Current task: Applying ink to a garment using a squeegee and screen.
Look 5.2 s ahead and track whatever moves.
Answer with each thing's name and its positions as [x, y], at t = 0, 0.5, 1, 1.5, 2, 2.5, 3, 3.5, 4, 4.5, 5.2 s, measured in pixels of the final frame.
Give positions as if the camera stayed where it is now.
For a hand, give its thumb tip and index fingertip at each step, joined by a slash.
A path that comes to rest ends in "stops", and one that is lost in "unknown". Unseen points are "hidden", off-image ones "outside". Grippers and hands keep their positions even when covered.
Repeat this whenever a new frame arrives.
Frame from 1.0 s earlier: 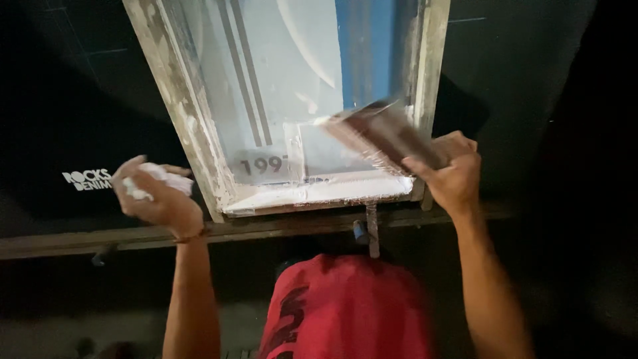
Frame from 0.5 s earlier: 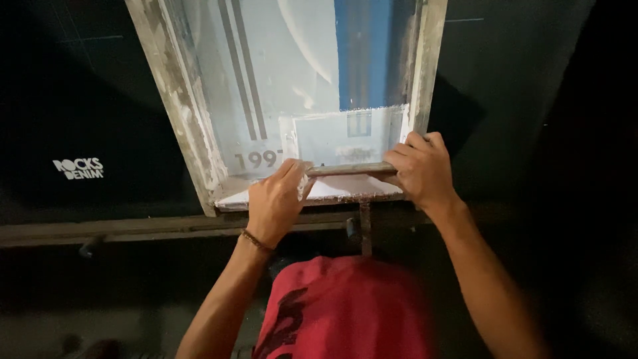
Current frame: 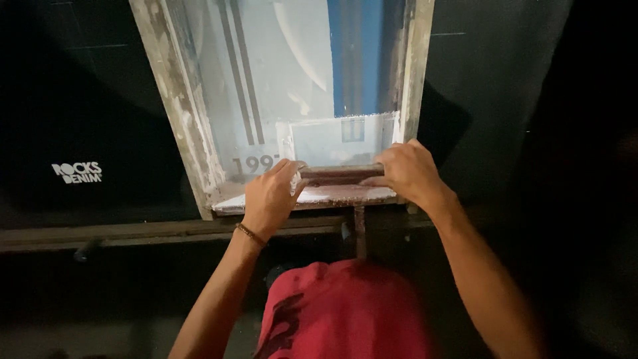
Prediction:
metal squeegee with red blade: [342, 175] [346, 147] [345, 197] [342, 152] [345, 197] [345, 214] [345, 221] [373, 180] [428, 154] [417, 158] [428, 143]
wood-framed printing screen: [292, 95] [292, 95] [292, 95] [292, 95] [292, 95] [292, 95] [292, 95] [292, 95] [292, 95] [281, 76] [283, 102]
crumpled white rag: [296, 182] [292, 165] [298, 233] [291, 191] [298, 236] [298, 251] [297, 257] [227, 224] [161, 200] [171, 191] [174, 191]
left hand: [305, 183]/[301, 169] [305, 156]/[304, 138] [294, 212]/[304, 205] [291, 167]/[295, 161] [291, 216]/[300, 210] [295, 238]/[304, 221] [297, 241]/[302, 230] [241, 201]/[239, 205] [153, 183]/[156, 173] [171, 168]/[170, 158] [164, 161]/[168, 148]
right hand: [359, 185]/[379, 174] [363, 154]/[390, 143] [390, 203]/[375, 192] [380, 144]/[377, 147] [389, 200]/[374, 190] [383, 211]/[373, 203] [381, 217]/[374, 211] [393, 192]/[406, 191] [428, 176]/[428, 175] [418, 175]/[418, 182] [417, 159]/[438, 164]

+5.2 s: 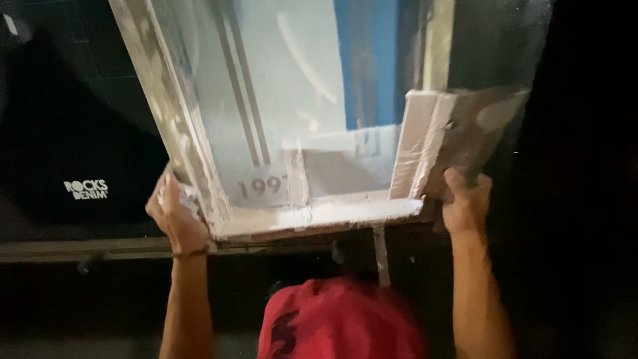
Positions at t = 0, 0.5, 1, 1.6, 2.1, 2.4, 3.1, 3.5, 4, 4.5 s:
metal squeegee with red blade: [449, 145] [473, 132] [471, 130] [480, 124] [480, 126] [480, 125] [462, 130] [456, 149] [468, 137] [468, 127]
wood-framed printing screen: [297, 105] [313, 124] [307, 118] [305, 92] [302, 84] [301, 83] [308, 80] [309, 80] [304, 80] [296, 66]
crumpled white rag: [182, 200] [182, 191] [181, 190] [181, 185] [178, 183] [176, 180] [171, 188] [168, 189] [161, 191] [155, 178]
left hand: [172, 169]/[175, 154] [170, 167]/[169, 145] [170, 170]/[172, 148] [168, 166]/[173, 142] [163, 163]/[172, 142] [166, 162]/[171, 140] [160, 168]/[166, 151] [157, 167]/[167, 150] [150, 166]/[158, 147] [145, 157]/[153, 135]
right hand: [438, 162]/[459, 167] [479, 165]/[492, 154] [474, 163]/[482, 152] [473, 162]/[474, 148] [473, 167]/[484, 146] [469, 165]/[479, 146] [473, 162]/[486, 140] [467, 163]/[463, 142] [475, 166]/[481, 137] [466, 160]/[471, 141]

